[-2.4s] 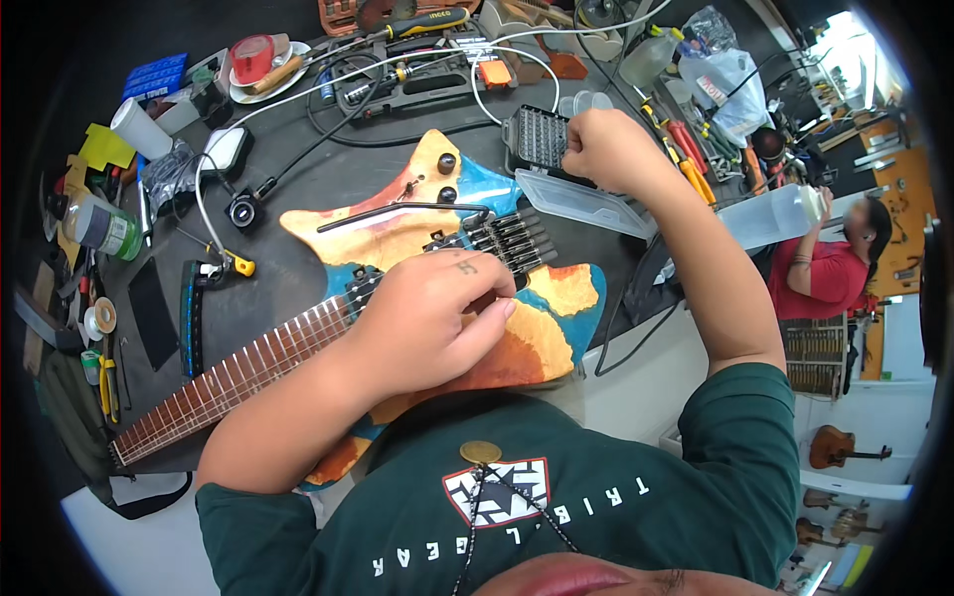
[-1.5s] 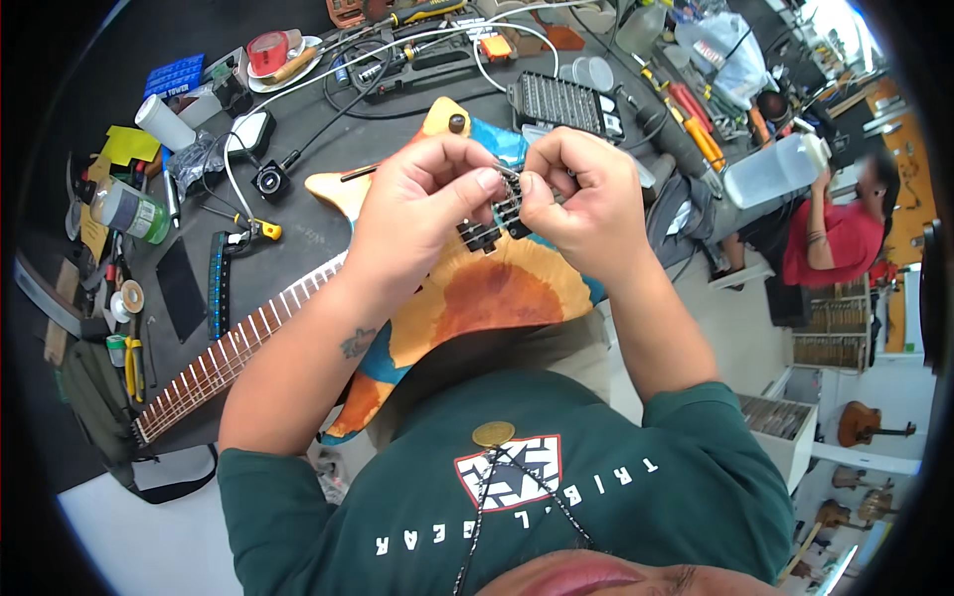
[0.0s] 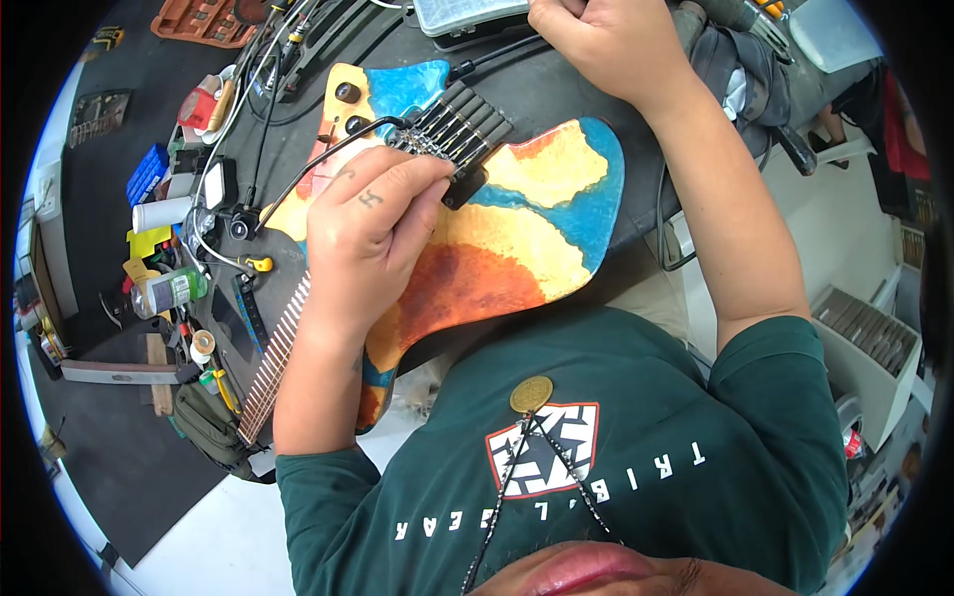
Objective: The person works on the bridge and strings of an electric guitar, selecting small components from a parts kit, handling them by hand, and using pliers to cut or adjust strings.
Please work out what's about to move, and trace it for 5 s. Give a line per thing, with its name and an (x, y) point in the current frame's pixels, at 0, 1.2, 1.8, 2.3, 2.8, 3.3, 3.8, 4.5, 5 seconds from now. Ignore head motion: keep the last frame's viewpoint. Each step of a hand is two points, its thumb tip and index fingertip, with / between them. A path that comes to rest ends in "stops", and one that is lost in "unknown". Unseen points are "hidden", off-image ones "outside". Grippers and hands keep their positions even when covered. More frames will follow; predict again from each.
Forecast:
black screwdriver bit case with clear lid: (474, 15) outside (521, 24) stops
left hand: (436, 186)/(444, 167) (377, 164)/(378, 156) outside outside outside outside outside outside (486, 2)/outside
right hand: (538, 3)/outside (567, 17)/outside outside outside outside outside outside stops

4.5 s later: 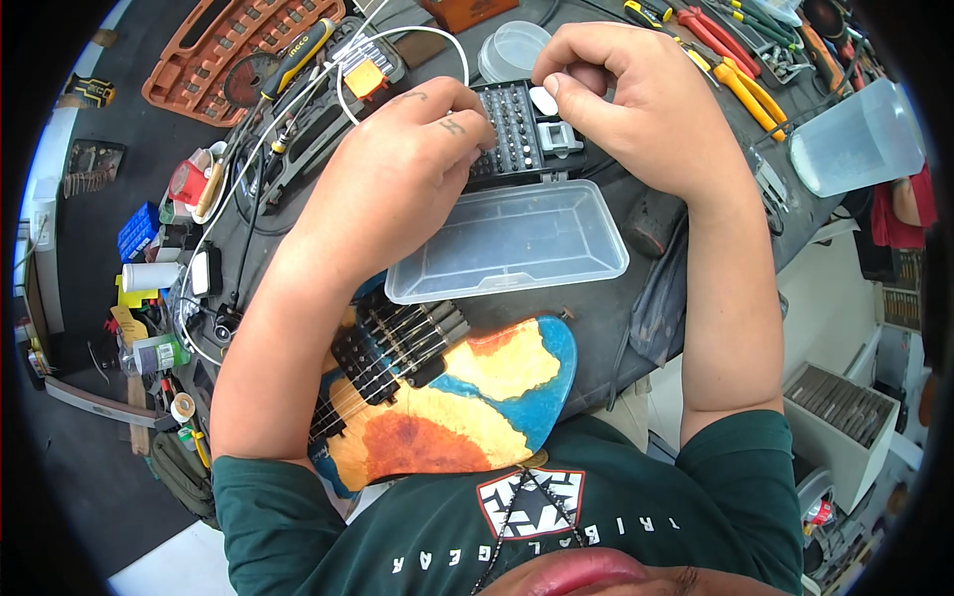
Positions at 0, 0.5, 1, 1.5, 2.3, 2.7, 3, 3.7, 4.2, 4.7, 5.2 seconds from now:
left hand: (464, 149)/(483, 136) (466, 155)/(480, 145) (465, 157)/(479, 146) (469, 162)/(489, 143) (464, 159)/(474, 142) (480, 154)/(476, 137) (455, 148)/(466, 130) (363, 359)/(353, 338) (368, 367)/(353, 339) (374, 364)/(359, 338) (337, 359)/(352, 327)
right hand: (548, 89)/(555, 78) (555, 87)/(555, 80) (556, 91)/(554, 82) (547, 93)/(554, 82) (543, 95)/(551, 85) (542, 95)/(550, 82) (550, 88)/(548, 77) (521, 52)/(535, 45) (521, 80)/(523, 75) (518, 73)/(523, 61) (368, 344)/(360, 337)

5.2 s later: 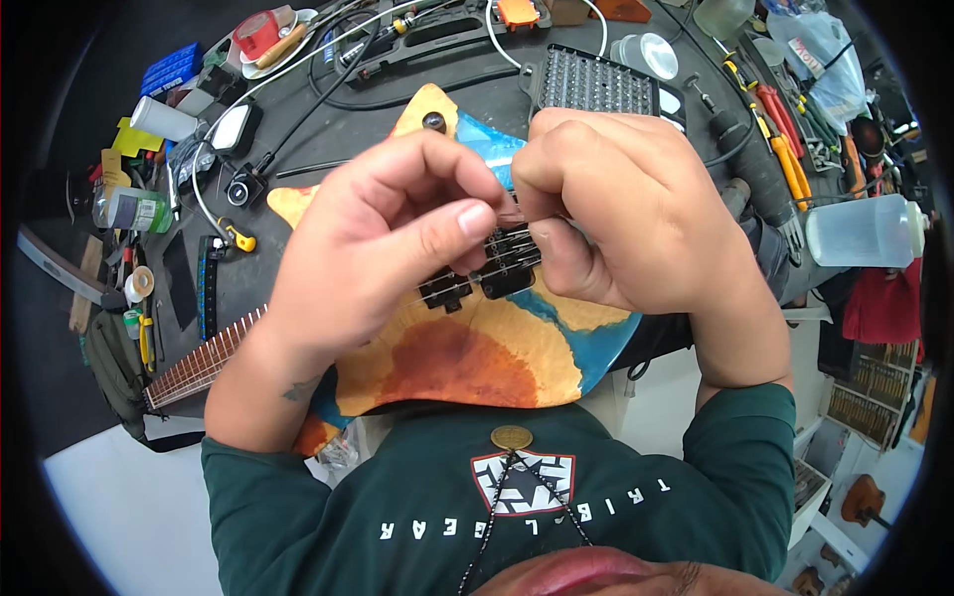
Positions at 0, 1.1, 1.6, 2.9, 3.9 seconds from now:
small metal screwdriver bit: (511, 218) hidden hidden (471, 231) (466, 107)
left hand: (483, 214)/(497, 192) (427, 215)/(463, 183) (431, 206)/(476, 183) (458, 213)/(459, 211) (438, 87)/(470, 91)
right hand: (523, 211)/(540, 193) (560, 160)/(557, 125) (535, 163)/(531, 136) (586, 157)/(589, 136) (657, 73)/(668, 70)

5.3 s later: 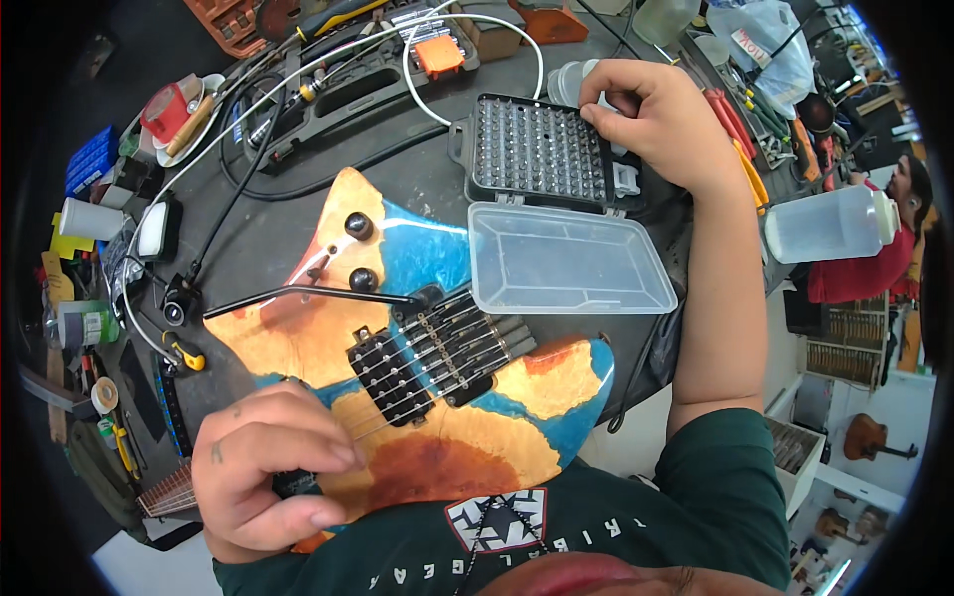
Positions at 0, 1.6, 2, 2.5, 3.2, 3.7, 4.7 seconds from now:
left hand: (363, 518)/(343, 451) (370, 488)/(348, 434) (373, 483)/(347, 429) (376, 479)/(349, 427) (376, 474)/(353, 420) (380, 473)/(361, 417) (387, 482)/(370, 422)
right hand: (596, 116)/(596, 106) (595, 122)/(594, 108) (587, 135)/(588, 123) (587, 150)/(588, 135) (584, 175)/(580, 163) (577, 175)/(578, 163) (576, 173)/(578, 161)

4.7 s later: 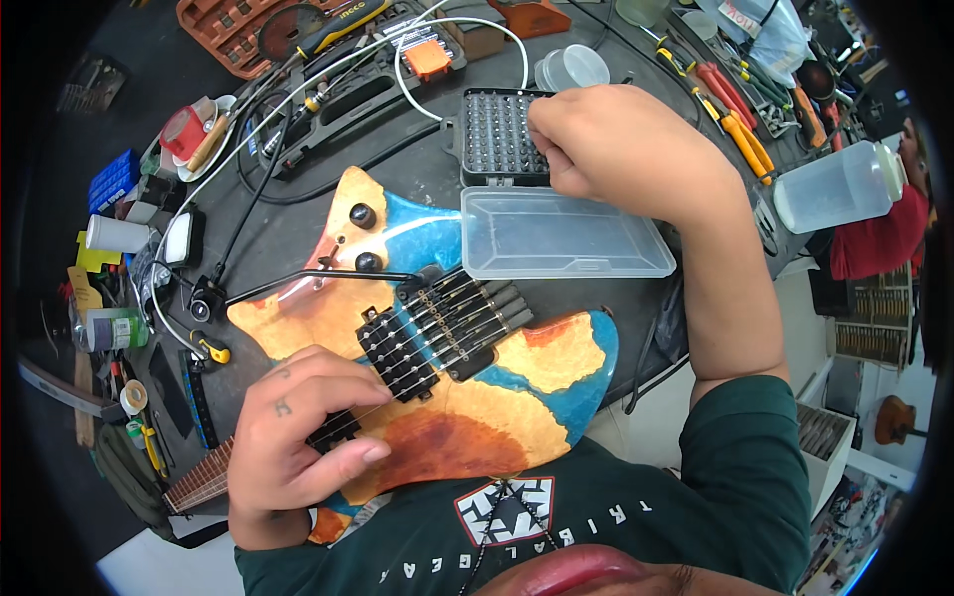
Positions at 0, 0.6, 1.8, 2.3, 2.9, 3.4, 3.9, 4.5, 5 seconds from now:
left hand: (393, 457)/(376, 399) (393, 455)/(378, 394) (400, 455)/(386, 398) (403, 460)/(394, 400) (402, 452)/(395, 397) (402, 453)/(393, 399) (403, 453)/(393, 396) (402, 468)/(394, 413) (402, 468)/(393, 415)
right hand: (566, 155)/(568, 143) (568, 155)/(567, 145) (573, 160)/(571, 142) (570, 166)/(570, 140) (588, 145)/(585, 133) (573, 161)/(576, 147) (574, 154)/(573, 146) (584, 150)/(584, 146) (584, 169)/(569, 150)

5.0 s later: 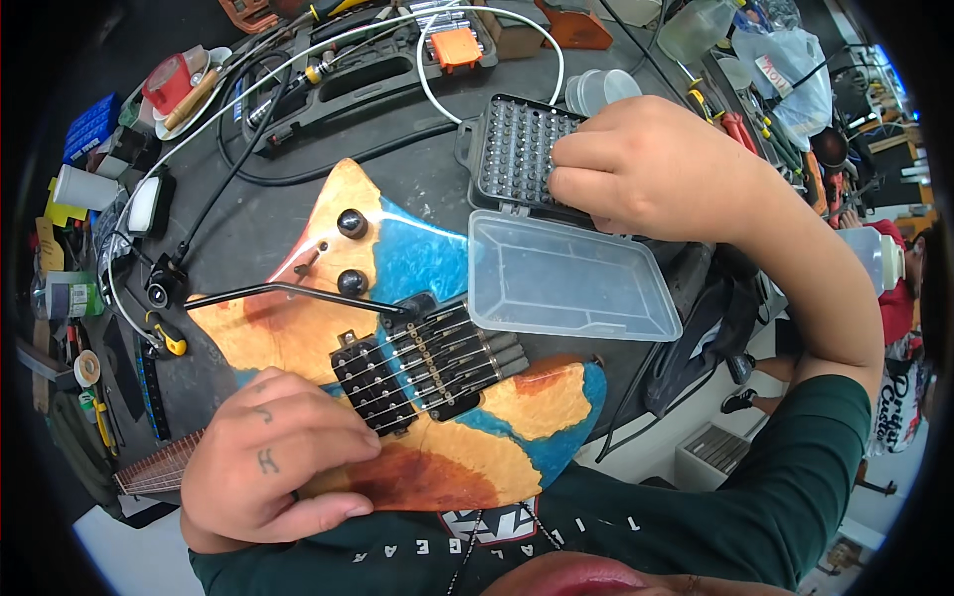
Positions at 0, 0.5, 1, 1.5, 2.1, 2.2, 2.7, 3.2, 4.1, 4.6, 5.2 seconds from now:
right hand: (601, 206)/(592, 185) (615, 203)/(621, 187) (600, 209)/(599, 191) (594, 202)/(591, 182) (509, 130)/(498, 117) (513, 139)/(500, 126) (518, 109)/(507, 101) (523, 116)/(512, 104) (527, 92)/(519, 77) (527, 110)/(521, 97) (516, 121)/(504, 106)

